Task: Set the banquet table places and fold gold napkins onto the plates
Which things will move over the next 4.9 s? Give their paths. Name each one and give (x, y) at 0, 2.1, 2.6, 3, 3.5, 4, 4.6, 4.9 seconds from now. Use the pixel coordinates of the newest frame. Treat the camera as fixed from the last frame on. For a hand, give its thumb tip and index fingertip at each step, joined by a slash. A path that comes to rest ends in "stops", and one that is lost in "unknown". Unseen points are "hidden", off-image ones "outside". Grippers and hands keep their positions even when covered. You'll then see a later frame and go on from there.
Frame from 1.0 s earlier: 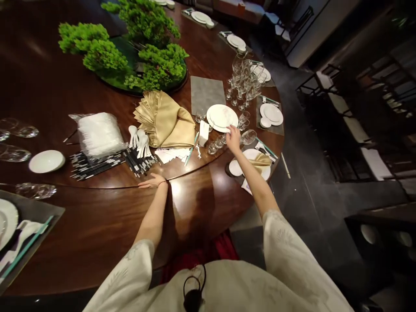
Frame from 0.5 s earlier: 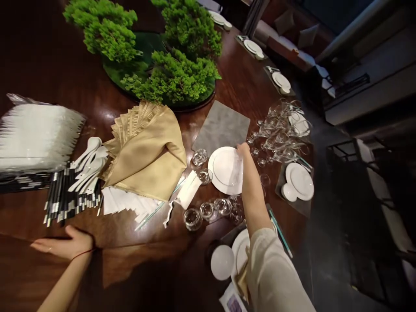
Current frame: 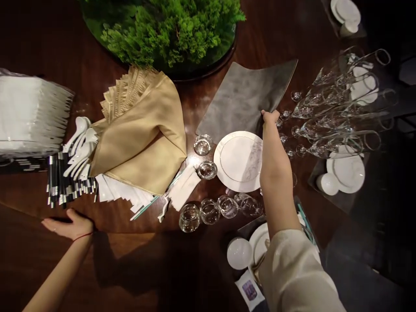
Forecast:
stack of two white plates: (240, 161) (240, 161) (240, 161) (240, 161) (240, 161) (244, 138) (259, 114) hidden
left hand: (78, 210)/(45, 216) outside/(59, 302) (80, 284)/(82, 274) (74, 293)/(73, 288) (85, 265)/(79, 256) (120, 277)/(112, 267) (87, 307)/(89, 286) outside

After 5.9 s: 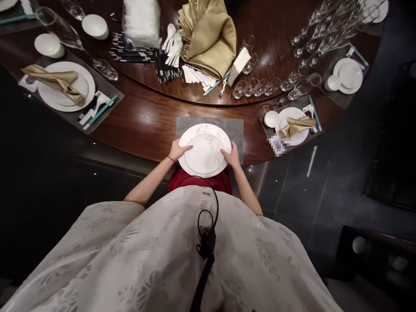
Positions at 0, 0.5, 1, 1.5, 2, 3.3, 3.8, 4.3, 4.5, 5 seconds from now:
stack of two white plates: (205, 150) (210, 142) stops
white chopstick rest: (223, 88) (223, 88) (223, 88) (223, 88) (223, 88) (225, 92) (232, 128) (236, 132) stops
left hand: (193, 146)/(189, 140) (213, 131)/(216, 125) (197, 147)/(189, 140) (198, 144)/(192, 136) (197, 138)/(192, 129) (223, 99)/(223, 100) (225, 133)/(227, 135) (200, 130)/(201, 130) (181, 135)/(182, 135) (197, 119)/(197, 119)
right hand: (220, 150)/(227, 144) (216, 154)/(217, 161) (225, 142)/(229, 141) (225, 146)/(229, 145) (220, 151)/(225, 151) (225, 105)/(222, 112) (233, 128)/(235, 128) (241, 133)/(241, 134) (241, 134)/(242, 136) (254, 124)/(251, 125)

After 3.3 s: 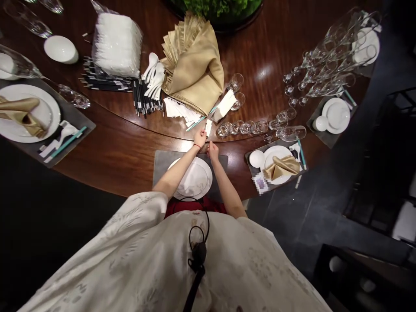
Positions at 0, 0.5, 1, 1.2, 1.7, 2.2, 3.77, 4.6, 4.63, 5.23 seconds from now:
white chopstick rest: (208, 128) (213, 168) (219, 168) stops
white ceramic spoon: hidden hidden hidden hidden hidden hidden (150, 90) (220, 175) stops
slim white paper sachet: hidden hidden hidden hidden hidden hidden (201, 120) (209, 146) (210, 147) (215, 163)
left hand: (207, 133)/(207, 133) (207, 170)/(209, 170) (179, 168)/(181, 167) (158, 172)/(160, 170) (176, 156)/(177, 155) (187, 144)/(187, 140) (152, 108)/(151, 106) (208, 186)/(205, 189) (206, 185)/(204, 188) (173, 152)/(174, 151)
right hand: (209, 140)/(205, 145) (215, 166)/(217, 164) (225, 167)/(225, 167) (225, 167)/(226, 168) (238, 161)/(235, 159) (264, 126)/(260, 123) (207, 115)/(205, 114) (217, 177)/(217, 180) (217, 177)/(217, 179) (218, 167)/(219, 166)

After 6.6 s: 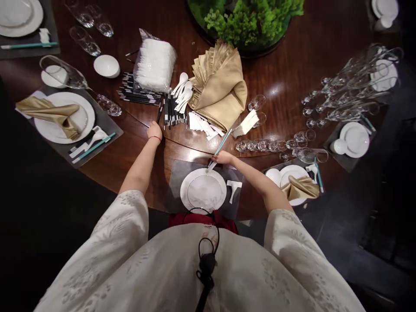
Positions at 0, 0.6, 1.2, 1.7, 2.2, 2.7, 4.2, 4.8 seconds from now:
pair of teal chopsticks: (222, 146) (204, 190) (226, 198) (226, 212) (231, 215) (237, 191) (243, 205) (243, 205)
pair of black chopsticks: (159, 115) (179, 164) (200, 180) (217, 188) (216, 199) (201, 185) (219, 218) (224, 196)
slim white paper sachet: (213, 164) (224, 176) (217, 234) (225, 221) (233, 211) (233, 199) (225, 218) (226, 194)
left hand: (162, 125)/(163, 126) (183, 180)/(186, 184) (215, 197)/(201, 199) (231, 209)/(218, 208) (221, 212)/(222, 212) (210, 197)/(210, 197) (219, 223)/(220, 235) (198, 194)/(206, 198)
right hand: (217, 158)/(216, 160) (210, 181)/(211, 182) (222, 221)/(216, 214) (229, 215)/(224, 207) (233, 213)/(231, 209) (233, 203)/(235, 203) (230, 213)/(224, 208) (223, 199)/(223, 202)

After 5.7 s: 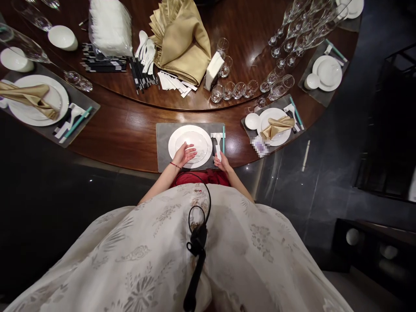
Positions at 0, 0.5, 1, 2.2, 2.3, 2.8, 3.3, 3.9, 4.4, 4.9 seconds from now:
clear plastic bag of wet wipes: (111, 27) (111, 27) (111, 27) (105, 14) (109, 16) (121, 22) (127, 27) (145, 43) (153, 53) (163, 57)
large wooden turntable: (182, 40) (182, 40) (182, 40) outside outside outside outside outside stops
left hand: (187, 141)/(194, 145) (187, 144)/(194, 146) (179, 145)/(186, 147) (112, 52)/(112, 46) (114, 54)/(109, 48) (135, 67)/(134, 62) (131, 75)/(134, 76) (151, 79)/(151, 80) (151, 75)/(153, 76) (161, 80)/(161, 81)
right hand: (218, 150)/(215, 156) (224, 159)/(224, 157) (219, 152)/(220, 154) (208, 113)/(203, 108) (210, 114)/(206, 108) (223, 110)/(219, 105) (223, 109)/(223, 104) (222, 148)/(219, 146) (219, 152)/(216, 151) (225, 154)/(224, 154)

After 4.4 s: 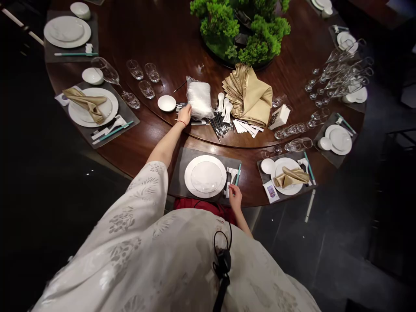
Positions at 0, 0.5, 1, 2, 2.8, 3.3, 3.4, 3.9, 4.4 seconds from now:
clear plastic bag of wet wipes: (200, 99) (205, 101) (208, 101) (208, 99) (204, 100) stops
white and purple wet wipe packet: hidden hidden hidden (199, 119) (180, 161) (181, 181) stops
large wooden turntable: (237, 62) (237, 62) (237, 62) (237, 62) (237, 62) (237, 62) (237, 62) (229, 44) (229, 58)
left hand: (190, 110)/(191, 111) (195, 115)/(195, 115) (196, 116)/(197, 116) (199, 119)/(199, 119) (179, 158)/(178, 155) (180, 178)/(177, 173) (177, 176)/(175, 170) (162, 111)/(156, 107) (173, 115)/(171, 115)
right hand: (231, 189)/(229, 187) (237, 192)/(235, 191) (233, 183)/(231, 183) (199, 119)/(198, 117) (197, 170)/(194, 171) (212, 182)/(208, 181) (213, 176)/(209, 175) (221, 146)/(219, 142) (227, 149)/(223, 145)

